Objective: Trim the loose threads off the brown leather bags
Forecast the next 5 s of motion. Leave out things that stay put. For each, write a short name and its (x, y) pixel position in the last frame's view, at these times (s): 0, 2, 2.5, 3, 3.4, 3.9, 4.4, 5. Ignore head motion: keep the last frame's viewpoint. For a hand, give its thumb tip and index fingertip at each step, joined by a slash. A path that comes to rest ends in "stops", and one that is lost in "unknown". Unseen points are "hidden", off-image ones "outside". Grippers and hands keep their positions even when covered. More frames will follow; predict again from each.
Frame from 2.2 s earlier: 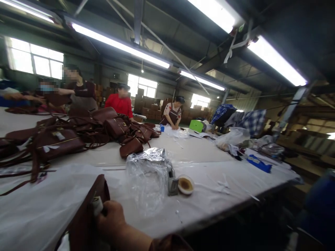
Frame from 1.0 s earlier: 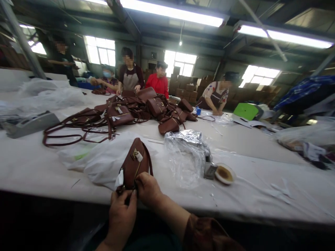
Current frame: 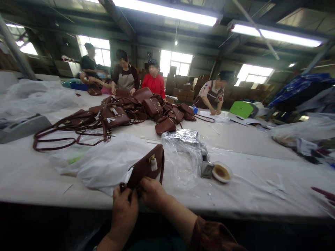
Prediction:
small translucent wrapping piece: hidden hidden hidden (171, 175) (147, 193) (144, 201) stops
right hand: (140, 189)/(138, 189) (190, 170)/(186, 169) unknown

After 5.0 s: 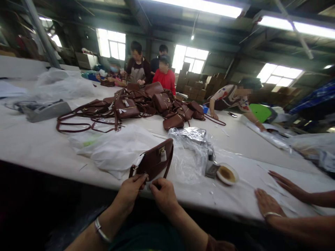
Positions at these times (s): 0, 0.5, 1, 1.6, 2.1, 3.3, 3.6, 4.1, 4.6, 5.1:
small translucent wrapping piece: (148, 185) (146, 184) (147, 181) (147, 179) (146, 178) (143, 179) (144, 179) (144, 179) hidden hidden
left hand: (148, 175)/(149, 179) (148, 175)/(149, 178) (145, 180)/(146, 181) (147, 177)/(146, 179) (145, 179)/(145, 179) (146, 178)/(144, 179) (144, 178)/(144, 178) (144, 180)/(143, 179) (144, 184)/(147, 177) (142, 183)/(147, 180)
right hand: (152, 186)/(151, 187) (150, 184)/(148, 186) (149, 178)/(147, 181) (151, 176)/(149, 179) (149, 177)/(148, 179) (145, 177)/(143, 178) (147, 176)/(144, 178) (146, 178)/(144, 180) stops

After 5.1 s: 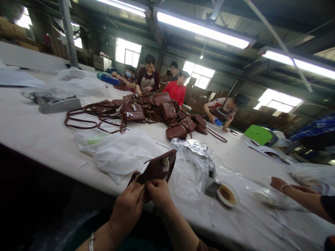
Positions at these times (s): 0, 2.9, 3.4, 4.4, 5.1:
right hand: (147, 183)/(145, 190) (214, 192)/(212, 196) (148, 186)/(145, 191) (147, 185)/(147, 188) (149, 188)/(145, 191)

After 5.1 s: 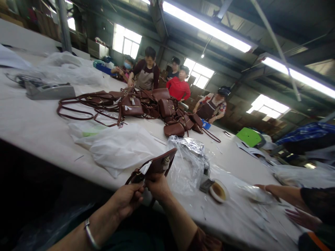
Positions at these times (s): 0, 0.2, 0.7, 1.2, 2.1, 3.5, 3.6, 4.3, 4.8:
small translucent wrapping piece: (144, 184) (144, 183) (143, 181) (143, 180) hidden (146, 184) (146, 185) (142, 178) (142, 191)
left hand: (143, 182)/(142, 185) (142, 182)/(142, 185) (147, 183)/(144, 188) (143, 183)/(141, 183) (148, 183)/(148, 181) (145, 179)/(145, 183) (144, 182)/(143, 186) (143, 179)/(141, 181) (145, 179)/(142, 179)
right hand: (147, 183)/(144, 186) (146, 182)/(143, 184) (146, 182)/(142, 185) (144, 181)/(143, 185) (147, 184)/(144, 190) (150, 192)/(144, 191) (151, 192)/(146, 191) (147, 199)/(142, 198) (149, 191)/(144, 188)

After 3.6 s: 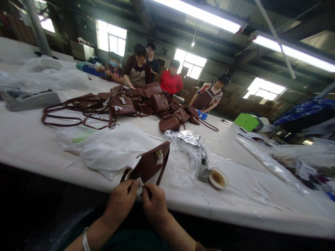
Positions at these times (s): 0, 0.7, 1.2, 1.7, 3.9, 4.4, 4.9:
small translucent wrapping piece: (140, 184) (136, 178) (137, 190) hidden hidden hidden hidden
left hand: (137, 181)/(138, 185) (136, 178)/(135, 180) (138, 178)/(136, 178) (136, 178)/(137, 178) unknown
right hand: (146, 190)/(140, 190) (142, 198)/(136, 197) (144, 190)/(138, 187) (141, 180)/(141, 179) unknown

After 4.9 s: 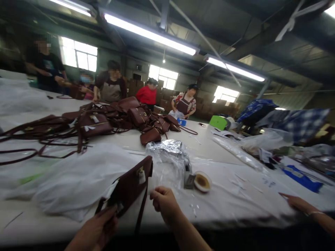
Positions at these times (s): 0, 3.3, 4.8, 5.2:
small translucent wrapping piece: (151, 193) (155, 189) (114, 212) (114, 215)
left hand: (120, 209)/(115, 208) (118, 213)/(115, 209) (112, 216)/(116, 215) (113, 215)/(114, 215)
right hand: (152, 192)/(152, 197) (156, 187)/(158, 191) (116, 213)/(116, 223) (118, 209)/(116, 215)

